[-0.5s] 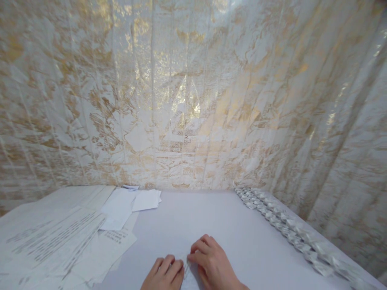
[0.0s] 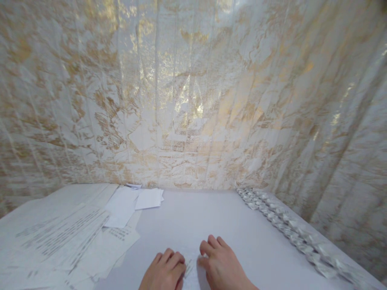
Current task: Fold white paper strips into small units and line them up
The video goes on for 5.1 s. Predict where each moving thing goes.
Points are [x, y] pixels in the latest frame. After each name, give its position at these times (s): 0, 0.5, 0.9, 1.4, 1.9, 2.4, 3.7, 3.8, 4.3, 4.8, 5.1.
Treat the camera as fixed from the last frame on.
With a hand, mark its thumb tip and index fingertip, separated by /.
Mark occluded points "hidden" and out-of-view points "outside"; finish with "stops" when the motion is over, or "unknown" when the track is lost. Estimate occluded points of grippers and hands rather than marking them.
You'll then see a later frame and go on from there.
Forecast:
small folded white paper unit: [187, 268] [187, 266] [185, 262] [185, 260] [187, 262] [186, 262] [186, 265] [185, 265] [186, 260] stops
left hand: [175, 278]/[185, 275] [182, 266]/[183, 271] [177, 263]/[179, 268] [177, 261]/[179, 263] [177, 259]/[180, 262] [180, 260]/[180, 265] [180, 272]/[184, 268] [181, 271]/[183, 271] [181, 259]/[179, 266] [178, 259]/[179, 262] [176, 259]/[180, 259]
right hand: [202, 265]/[199, 268] [193, 268]/[188, 269] [193, 260]/[191, 264] [194, 259]/[190, 259] [202, 267]/[192, 256] [196, 263]/[189, 256] [198, 261]/[189, 263] [198, 263]/[188, 265] [192, 257]/[191, 263] [196, 265]/[188, 258] [200, 266]/[185, 260]

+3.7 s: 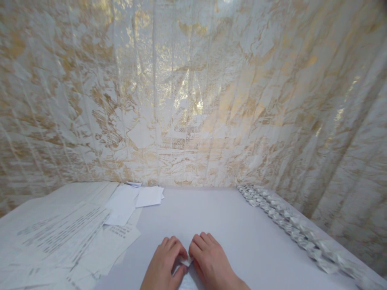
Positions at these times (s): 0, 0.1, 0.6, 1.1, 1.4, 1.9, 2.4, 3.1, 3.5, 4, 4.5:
left hand: [181, 268]/[185, 264] [182, 268]/[184, 268] [182, 255]/[180, 263] [179, 255]/[180, 258] [177, 256]/[181, 255] [171, 262]/[182, 260] [185, 259]/[188, 257] [176, 259]/[184, 263] [179, 269]/[187, 265] [181, 258]/[182, 266] [181, 255]/[181, 261]
right hand: [199, 257]/[190, 260] [199, 260]/[189, 261] [193, 253]/[192, 260] [197, 261]/[189, 254] [201, 262]/[187, 257] [192, 262]/[184, 258] [193, 257]/[186, 258] [199, 260]/[188, 259] [189, 268]/[185, 260] [190, 265]/[186, 266] [191, 258]/[188, 259]

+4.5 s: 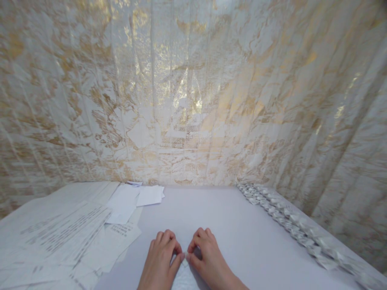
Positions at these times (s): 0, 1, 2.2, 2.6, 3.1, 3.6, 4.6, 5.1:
left hand: [181, 253]/[181, 258] [180, 257]/[190, 254] [185, 259]/[186, 263] [182, 256]/[183, 258] [181, 256]/[185, 254] [182, 258]/[189, 255] [180, 267]/[183, 267] [179, 267]/[183, 268]
right hand: [192, 255]/[188, 256] [191, 262]/[189, 252] [194, 261]/[191, 263] [196, 256]/[192, 251] [195, 257]/[189, 251] [199, 259]/[192, 251] [197, 266]/[189, 259] [197, 269]/[188, 261]

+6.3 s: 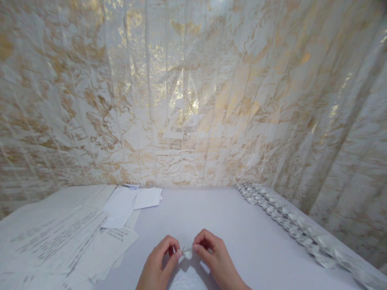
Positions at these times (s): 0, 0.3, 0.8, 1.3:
left hand: [182, 249]/[179, 259] [179, 243]/[178, 253] [187, 259]/[187, 262] [185, 250]/[187, 271]
right hand: [192, 246]/[195, 252] [190, 247]/[192, 250] [189, 259]/[189, 263] [190, 253]/[189, 262]

